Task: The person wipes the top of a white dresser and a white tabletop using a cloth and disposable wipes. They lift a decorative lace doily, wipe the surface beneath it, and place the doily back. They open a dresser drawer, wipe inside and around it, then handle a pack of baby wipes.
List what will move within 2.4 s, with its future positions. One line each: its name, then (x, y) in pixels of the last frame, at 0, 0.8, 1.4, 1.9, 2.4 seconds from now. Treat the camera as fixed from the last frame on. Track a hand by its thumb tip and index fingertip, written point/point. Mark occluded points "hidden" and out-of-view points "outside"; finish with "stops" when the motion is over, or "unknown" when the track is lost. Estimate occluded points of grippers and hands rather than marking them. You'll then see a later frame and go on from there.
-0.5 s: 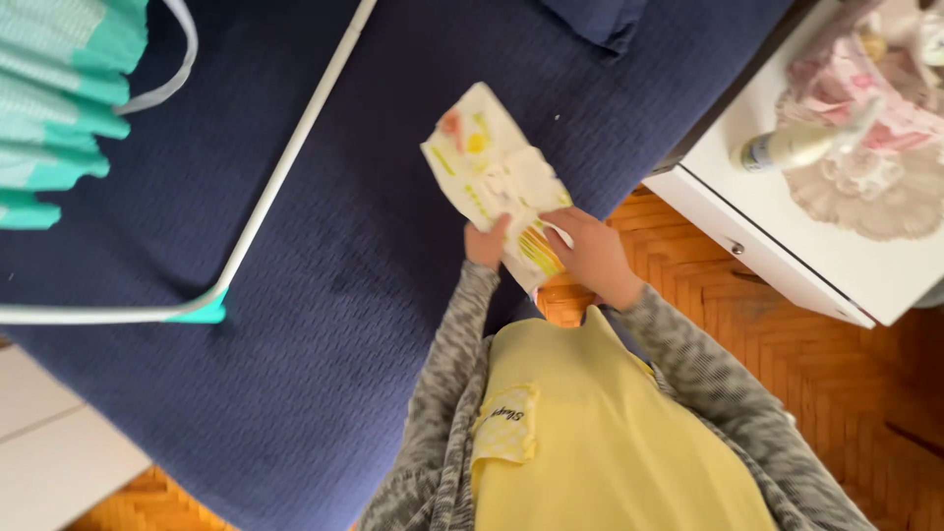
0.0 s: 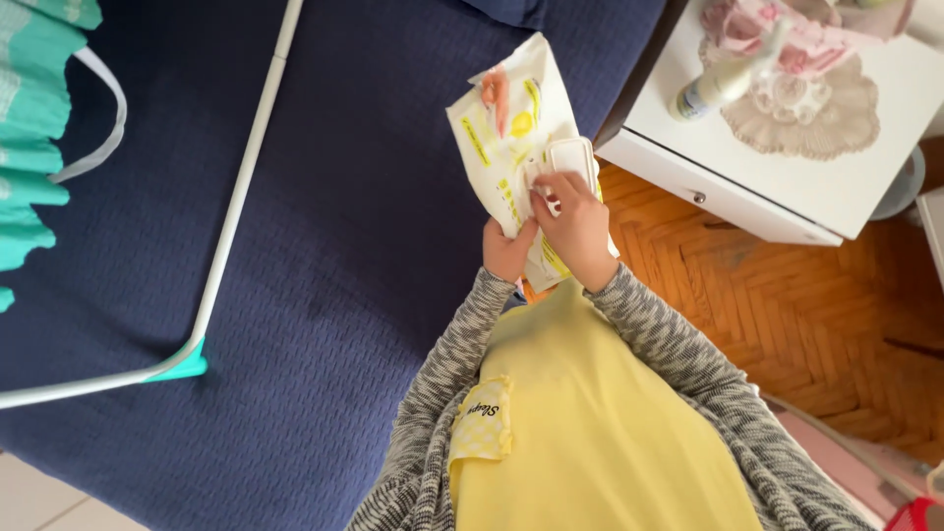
white and yellow baby wipes pack: (524, 155) (612, 154) (633, 233) (617, 207) (600, 191)
left hand: (534, 222)/(531, 208) (581, 187)/(577, 178) (560, 217)/(567, 195) (577, 231)/(572, 215) (568, 211)/(569, 200)
right hand: (535, 197)/(540, 186) (601, 208)/(599, 195) (648, 241)/(645, 235) (657, 236)/(649, 240) (686, 237)/(680, 241)

